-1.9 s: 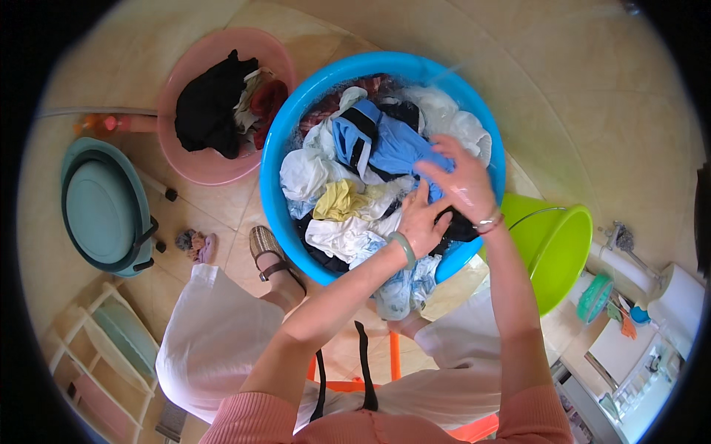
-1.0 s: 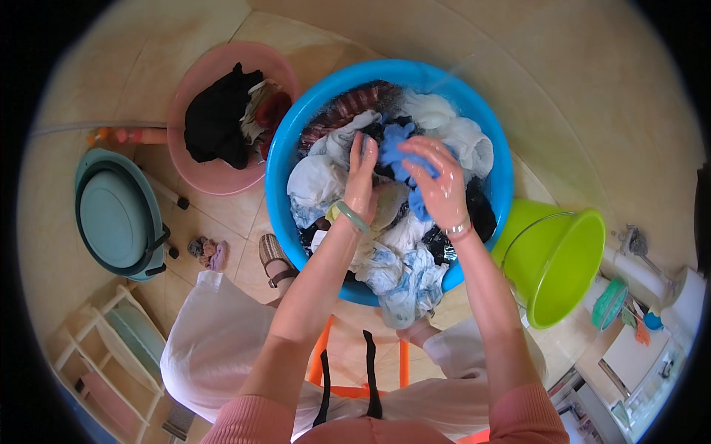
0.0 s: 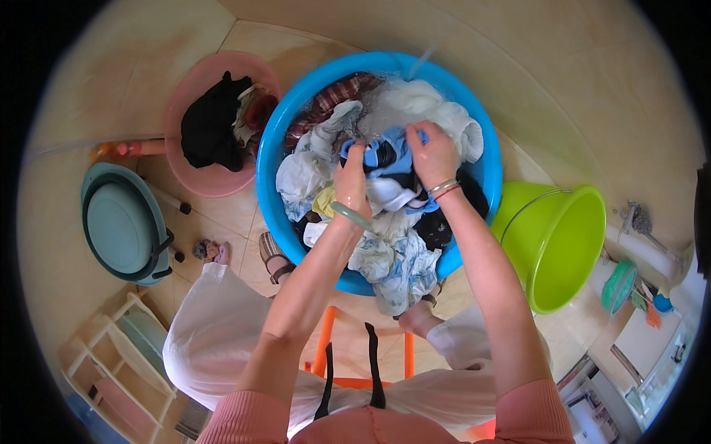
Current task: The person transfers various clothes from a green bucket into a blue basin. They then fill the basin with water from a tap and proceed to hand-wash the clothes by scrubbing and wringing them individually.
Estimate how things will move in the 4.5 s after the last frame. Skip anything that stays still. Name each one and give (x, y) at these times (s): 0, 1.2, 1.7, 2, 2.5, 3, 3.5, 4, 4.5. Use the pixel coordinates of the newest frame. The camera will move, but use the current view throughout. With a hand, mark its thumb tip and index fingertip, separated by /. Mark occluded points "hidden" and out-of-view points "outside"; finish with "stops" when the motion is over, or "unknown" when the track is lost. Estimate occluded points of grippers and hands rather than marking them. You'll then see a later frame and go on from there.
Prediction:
blue garment with black and white trim: (389, 166) (377, 170) (364, 173) (385, 162) (380, 185) (373, 169) (391, 159) (382, 164) (382, 192)
left hand: (358, 140)/(363, 144) (356, 141)/(369, 141) (356, 138)/(364, 143) (356, 141)/(342, 134) (363, 162)/(359, 146) (357, 132)/(368, 143) (350, 146)/(370, 141) (348, 150)/(345, 139) (359, 172)/(356, 167)
right hand: (413, 125)/(417, 127) (340, 230)/(328, 216) (374, 152)/(379, 154) (407, 128)/(417, 122) (379, 137)/(390, 131) (343, 204)/(345, 193) (330, 183)/(344, 184) (400, 138)/(413, 130) (389, 142)/(396, 140)

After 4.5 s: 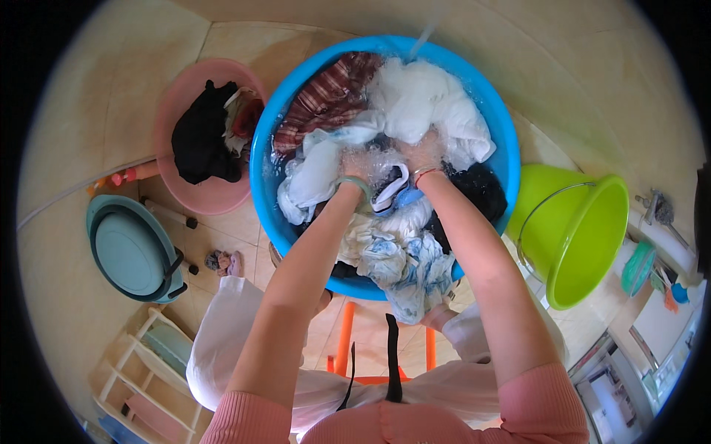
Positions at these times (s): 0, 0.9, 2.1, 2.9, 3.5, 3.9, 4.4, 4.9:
blue garment with black and white trim: (394, 186) (361, 205) (433, 239) (412, 212) (398, 244) (385, 232) (390, 162) (397, 181)
left hand: (368, 166)/(365, 160) (349, 150)/(369, 146) (360, 190)/(366, 181) (384, 161)/(384, 149) (384, 143)/(413, 143) (360, 148)/(380, 157) (383, 164)/(366, 137) (383, 142)/(390, 140)
right hand: (397, 133)/(405, 130) (329, 205)/(342, 207) (466, 225)/(449, 167) (395, 144)/(403, 131) (353, 263)/(355, 239) (381, 181)/(387, 176) (413, 171)/(408, 138) (407, 160)/(394, 133)

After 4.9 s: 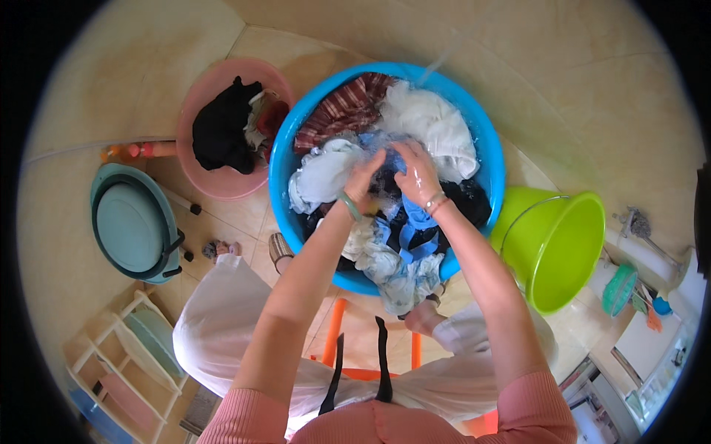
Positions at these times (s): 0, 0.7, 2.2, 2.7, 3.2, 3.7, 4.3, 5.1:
blue garment with black and white trim: (394, 183) (398, 195) (406, 196) (418, 237) (425, 220) (427, 264) (409, 295) (395, 311)
left hand: (384, 152)/(389, 152) (379, 150)/(403, 146) (435, 206)/(399, 194) outside (404, 154)/(404, 141) (366, 207)/(392, 215) (403, 198)/(436, 206) (427, 215)/(439, 210)
right hand: (402, 170)/(394, 145) (354, 210)/(366, 202) unknown

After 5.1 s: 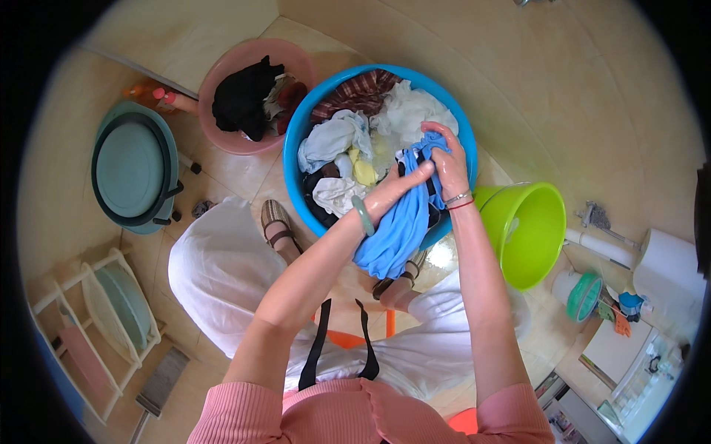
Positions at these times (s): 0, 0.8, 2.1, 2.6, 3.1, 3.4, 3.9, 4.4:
blue garment with black and white trim: (405, 211) (414, 213) (419, 193) (447, 156) (497, 198) (463, 237) (435, 223) (417, 146)
left hand: (425, 160)/(431, 170) (419, 155)/(442, 172) (407, 133)/(422, 141) (425, 140)/(422, 126) (451, 193)/(464, 157) (426, 233)/(452, 228) (416, 223)/(433, 224) (415, 152)/(408, 133)
right hand: (434, 152)/(425, 131) (430, 157)/(429, 141) (431, 155)/(437, 118) (462, 171)/(476, 128) (451, 148)/(433, 129) (422, 137)/(406, 135) (400, 140)/(400, 149) (448, 155)/(437, 151)

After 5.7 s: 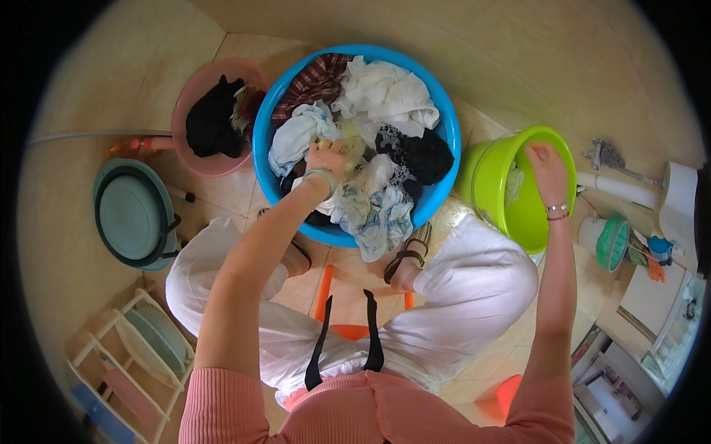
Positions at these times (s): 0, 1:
yellow garment: (349, 153) (329, 99)
left hand: (345, 165)/(346, 151) (292, 76)/(301, 76)
right hand: (523, 149)/(526, 146) (381, 133)/(389, 107)

